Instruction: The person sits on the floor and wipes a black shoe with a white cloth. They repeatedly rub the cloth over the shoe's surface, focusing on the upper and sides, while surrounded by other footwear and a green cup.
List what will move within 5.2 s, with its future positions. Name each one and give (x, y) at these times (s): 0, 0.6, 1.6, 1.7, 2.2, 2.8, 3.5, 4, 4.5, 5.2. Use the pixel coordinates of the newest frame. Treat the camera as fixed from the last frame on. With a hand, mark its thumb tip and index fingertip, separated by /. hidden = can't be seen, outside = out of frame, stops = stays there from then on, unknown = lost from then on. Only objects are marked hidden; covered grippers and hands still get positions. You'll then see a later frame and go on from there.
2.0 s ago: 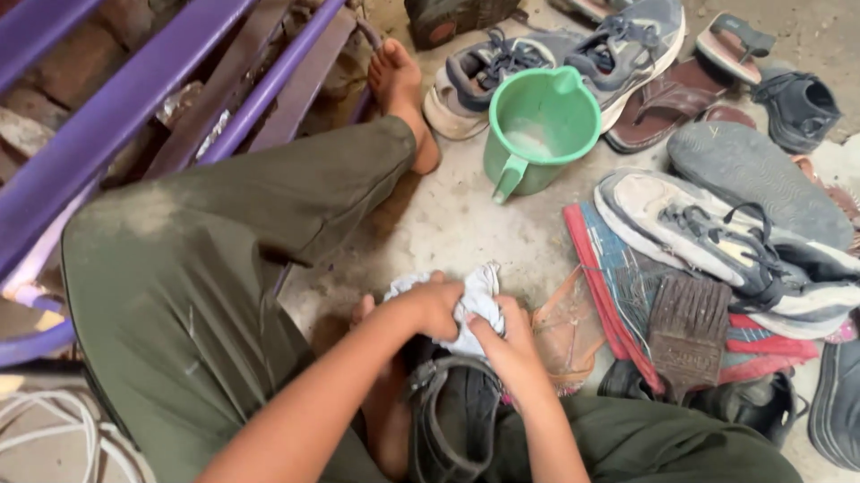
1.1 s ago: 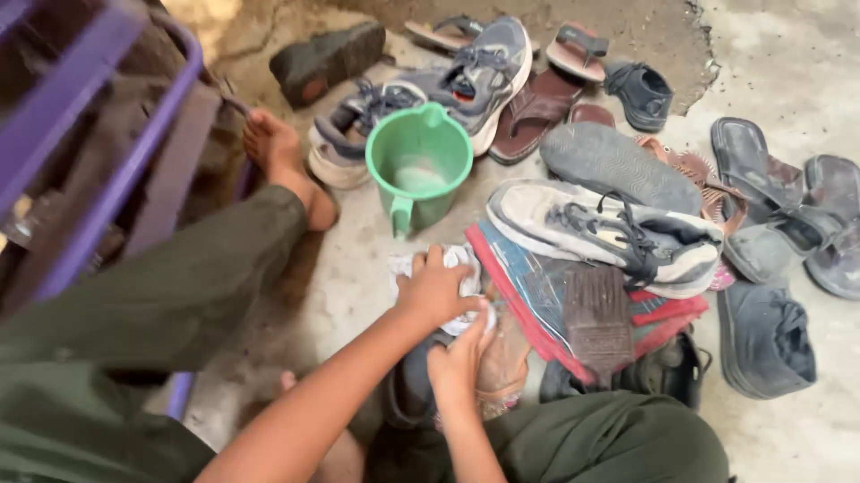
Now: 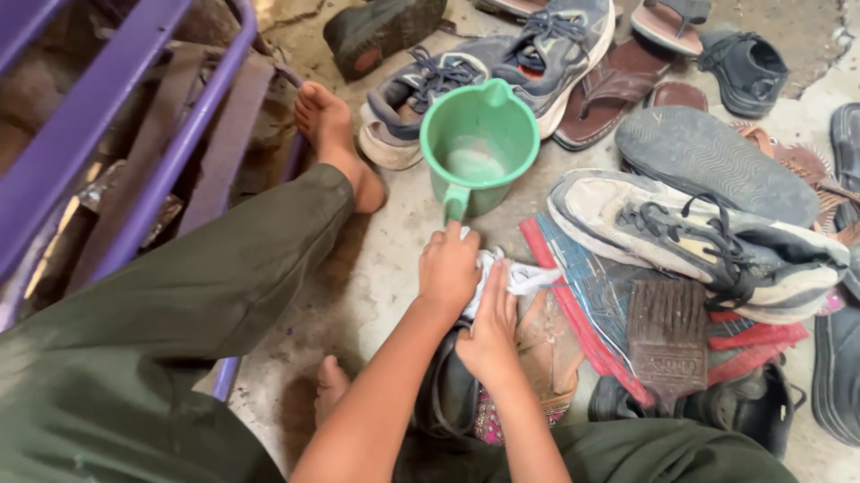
white cloth: (497, 276) (481, 271) (483, 279) (483, 276) (496, 282) (536, 293) (387, 251) (397, 317) (402, 367) (355, 372)
black strap shoe: (451, 376) (456, 375) (458, 368) (453, 360) (453, 357) (439, 281) (390, 303) (421, 355) (437, 390) (445, 360)
green plastic mug: (478, 145) (478, 145) (478, 145) (478, 145) (478, 145) (478, 145) (455, 158) (513, 164) stops
left hand: (473, 264)/(472, 249) (471, 306)/(472, 259) (481, 240)/(471, 251) (476, 232)/(459, 243) (507, 289)/(510, 256) (542, 288)/(566, 266) (406, 240)/(402, 220) (412, 298)/(418, 293) (423, 345)/(427, 342) (341, 331)/(336, 323)
right hand: (467, 329)/(494, 263) (470, 326)/(474, 265) (466, 320)/(506, 259) (453, 317)/(507, 258) (504, 290)/(503, 250) (555, 293)/(559, 273) (404, 247)/(402, 227) (416, 301)/(416, 283) (432, 347)/(436, 320) (375, 336)/(367, 330)

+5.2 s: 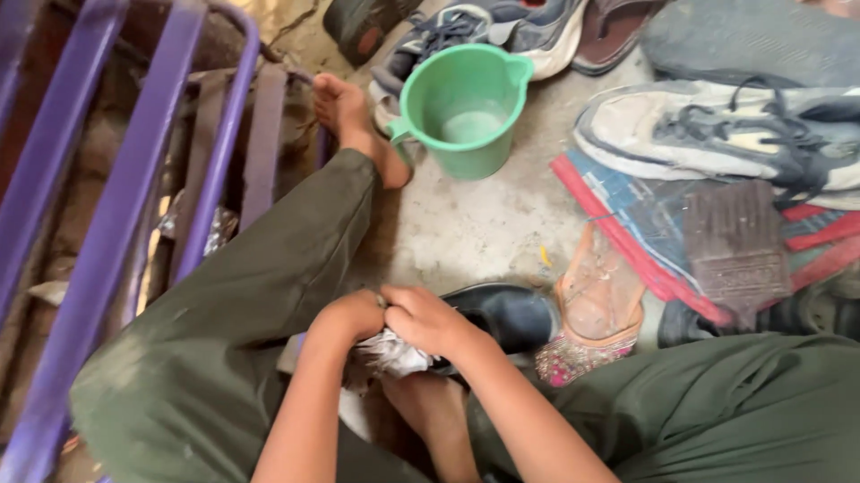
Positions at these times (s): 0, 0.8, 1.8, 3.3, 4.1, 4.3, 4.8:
white cloth: (392, 352) (422, 298) (470, 321) (496, 368) (461, 327) (480, 318) (522, 272)
black strap shoe: (477, 326) (453, 337) (457, 347) (417, 353) (408, 333) (445, 314) (507, 268)
left hand: (378, 319)/(375, 313) (457, 289)/(447, 273) (456, 272)/(446, 268) (515, 336)/(502, 334) (467, 338)/(450, 306) (479, 285)/(469, 267) (525, 245)/(529, 220)
right hand: (392, 312)/(387, 308) (459, 293)/(455, 272) (458, 263)/(457, 266) (520, 335)/(510, 328) (470, 337)/(466, 312) (492, 289)/(487, 263) (514, 290)/(541, 236)

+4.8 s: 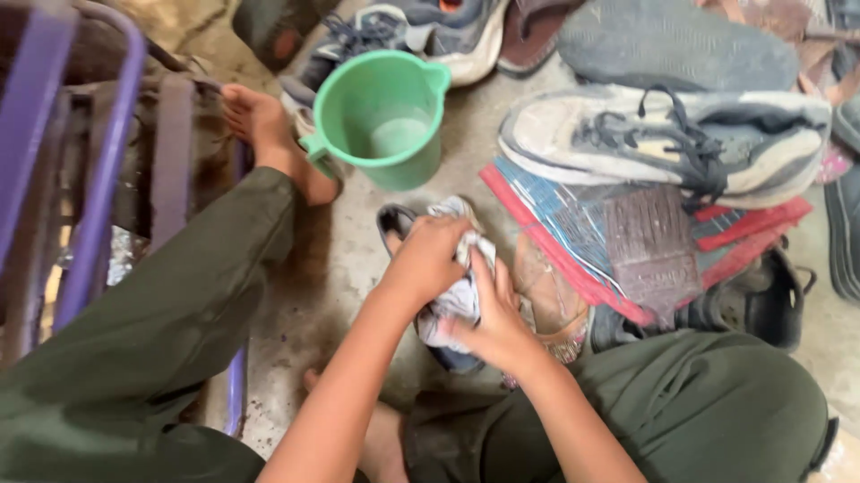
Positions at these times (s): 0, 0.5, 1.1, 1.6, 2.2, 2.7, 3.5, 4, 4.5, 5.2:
white cloth: (457, 284) (346, 252) (477, 204) (483, 291) (468, 296) (473, 287) (476, 287) (488, 304) (490, 321) (492, 301)
black strap shoe: (433, 288) (411, 324) (411, 324) (459, 313) (439, 343) (435, 344) (448, 356) (477, 382) (484, 396) (467, 345)
left hand: (460, 256)/(464, 231) (360, 268)/(322, 232) (468, 210)/(464, 191) (467, 290)/(471, 268) (430, 313)/(436, 297) (402, 265)/(428, 250) (415, 267)/(437, 264) (419, 294)/(437, 291) (437, 314)/(447, 309) (434, 236)/(449, 250)
right hand: (448, 304)/(476, 247) (351, 230)/(343, 205) (472, 221)/(481, 196) (480, 312)/(480, 273) (446, 341)/(451, 313) (412, 300)/(416, 269) (438, 302)/(435, 280) (449, 336)/(445, 312) (461, 377)/(458, 336) (465, 271)/(465, 252)

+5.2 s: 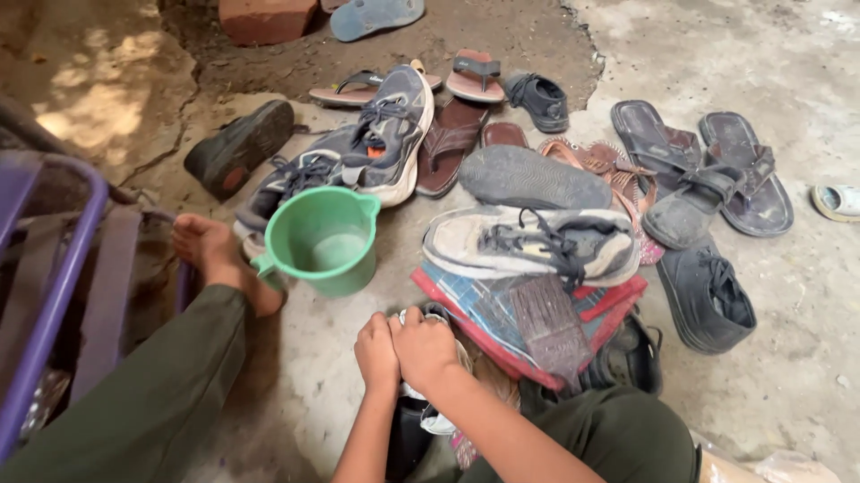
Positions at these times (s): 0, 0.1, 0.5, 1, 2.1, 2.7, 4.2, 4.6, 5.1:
white cloth: (433, 369) (433, 357) (433, 337) (419, 390) (314, 365) (385, 383) (419, 382) (368, 431) (377, 465)
black strap shoe: (414, 409) (414, 398) (413, 400) (399, 442) hidden (415, 402) (410, 419) (329, 431) (299, 450)
left hand: (376, 315)/(390, 326) (378, 303)/(391, 313) (381, 333)/(395, 337) (357, 382)/(376, 388) (304, 275)/(265, 268) (360, 372)/(366, 360) (458, 323)/(419, 302) (383, 361)/(363, 379) (406, 420)/(391, 428)
right hand: (407, 344)/(405, 327) (407, 329)/(406, 313) (405, 361)/(402, 341) (390, 424)/(385, 400) (431, 317)/(435, 294) (382, 395)/(366, 368) (436, 323)/(421, 317) (375, 375)/(378, 376) (405, 442)/(415, 442)

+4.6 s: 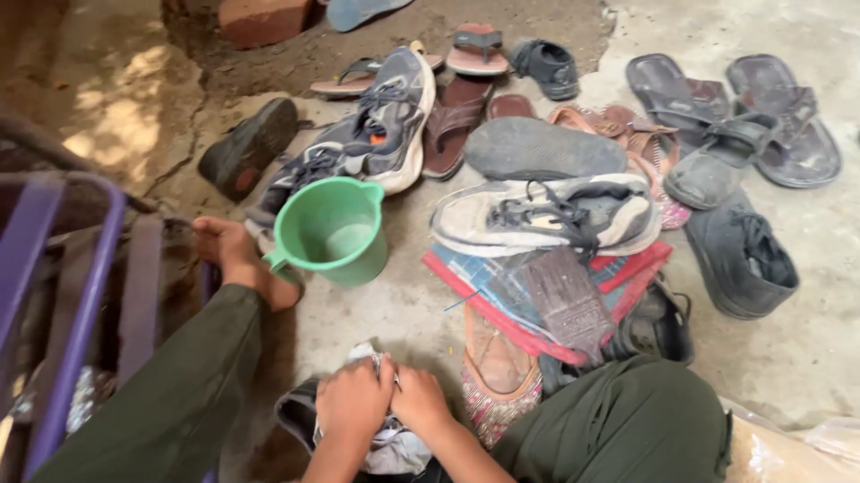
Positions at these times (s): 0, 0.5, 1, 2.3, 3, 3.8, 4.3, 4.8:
white cloth: (382, 427) (392, 459) (390, 447) (357, 468) (310, 422) (339, 436) (321, 430) (330, 433)
black strap shoe: (343, 429) (314, 449) (296, 452) (292, 449) (347, 455) (354, 451) (316, 454) (303, 434)
left hand: (388, 358)/(372, 376) (414, 415)/(403, 423) (394, 362)/(375, 381) (397, 418)/(385, 437) (326, 374)/(318, 384) (364, 385)/(362, 386) (330, 378)/(322, 389) (390, 407)/(383, 411)
right hand: (387, 371)/(390, 372) (419, 436)/(431, 435) (396, 385)/(414, 389) (406, 451)/(421, 447) (342, 403)/(348, 399) (386, 410)/(393, 409) (344, 411)/(346, 412) (411, 441)/(412, 437)

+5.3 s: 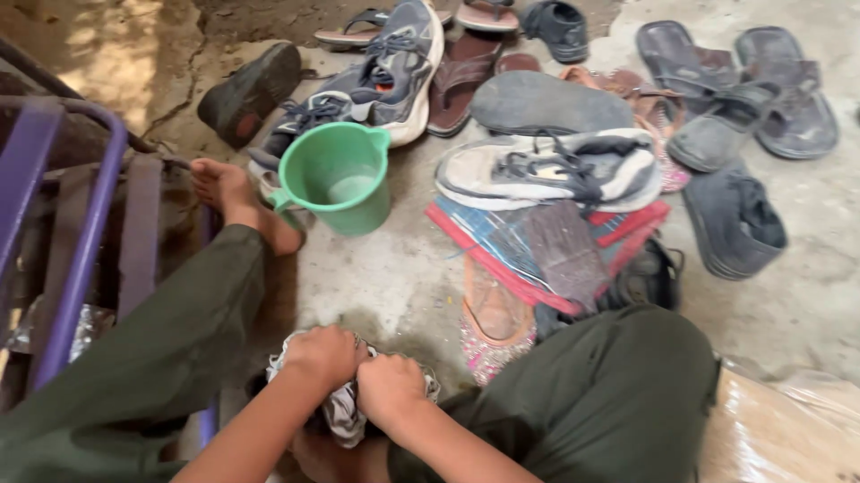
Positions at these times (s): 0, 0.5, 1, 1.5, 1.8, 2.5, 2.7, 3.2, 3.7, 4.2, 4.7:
white cloth: (344, 396) (286, 375) (320, 362) (373, 388) (415, 402) (317, 388) (315, 386) (356, 388) (323, 317) (361, 361) (476, 326)
black strap shoe: (322, 416) (351, 398) (291, 387) (290, 404) (279, 392) (279, 392) (279, 392) (279, 392) (279, 392) (267, 382) (313, 391)
left hand: (358, 345)/(343, 354) (285, 325)/(278, 335) (374, 338)/(360, 345) (431, 348)/(404, 352) (426, 339)/(401, 348) (297, 324)/(295, 335) (312, 326)/(297, 338) (387, 348)/(367, 362) (323, 296)/(313, 290) (374, 344)/(358, 351) (463, 281)/(479, 286)
right hand: (370, 388)/(372, 383) (304, 355)/(305, 354) (392, 369)/(389, 364) (446, 389)/(441, 382) (444, 363)/(446, 364) (326, 352)/(327, 355) (328, 350)/(332, 347) (409, 371)/(410, 366) (344, 317)/(343, 314) (396, 351)/(399, 339) (502, 293)/(497, 264)

